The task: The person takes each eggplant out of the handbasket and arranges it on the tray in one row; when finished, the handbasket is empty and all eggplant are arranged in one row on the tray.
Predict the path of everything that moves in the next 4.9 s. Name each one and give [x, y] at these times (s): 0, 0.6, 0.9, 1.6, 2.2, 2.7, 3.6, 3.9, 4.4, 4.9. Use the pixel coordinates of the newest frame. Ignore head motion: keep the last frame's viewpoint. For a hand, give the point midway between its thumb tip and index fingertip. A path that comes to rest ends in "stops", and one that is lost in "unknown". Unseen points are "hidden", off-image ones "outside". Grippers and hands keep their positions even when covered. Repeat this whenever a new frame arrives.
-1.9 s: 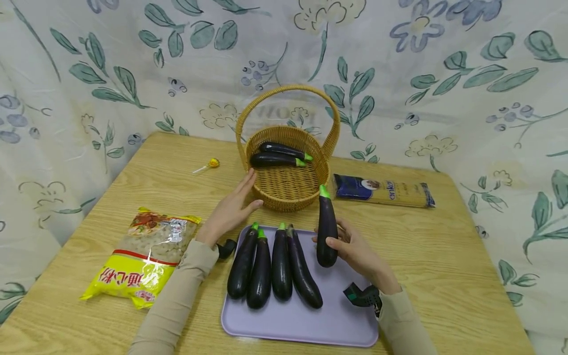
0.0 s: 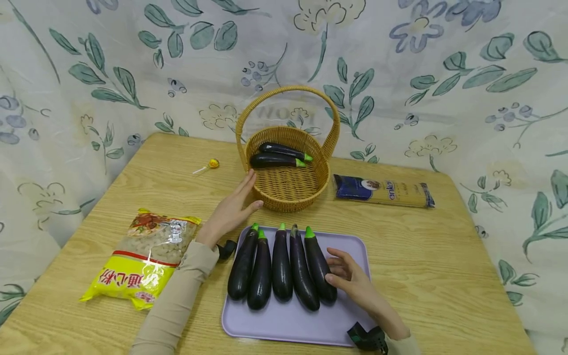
dark purple eggplant with green stem: [275, 161] [275, 161] [275, 161] [275, 161] [275, 161] [270, 161] [274, 154] [273, 153] [291, 154] [316, 168]
right hand: [321, 261] [319, 209] [306, 176] [288, 156] [280, 154] [284, 157] [276, 142] [279, 137] [294, 136] [317, 150]

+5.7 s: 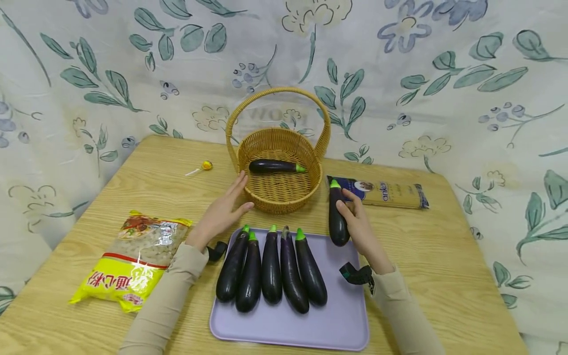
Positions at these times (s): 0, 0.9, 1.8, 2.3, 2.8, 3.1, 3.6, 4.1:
dark purple eggplant with green stem: [338, 214] [337, 253] [329, 268] [326, 271] [322, 275] stops
right hand: [335, 194] [333, 232] [322, 249] [323, 249] [320, 206] [305, 183] [284, 164] [274, 157]

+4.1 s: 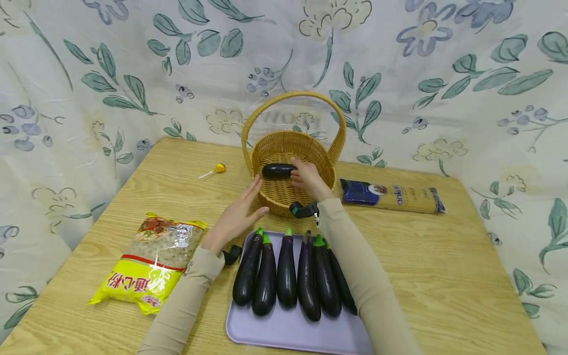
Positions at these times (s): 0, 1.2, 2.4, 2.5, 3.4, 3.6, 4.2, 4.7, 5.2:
dark purple eggplant with green stem: [285, 172] [282, 159] [283, 151] [282, 145] [279, 161] [283, 158] [296, 166] [324, 188] [351, 223]
right hand: [288, 160] [283, 151] [289, 151] [288, 150] [285, 147] [285, 142] [294, 143] [318, 159] [342, 192]

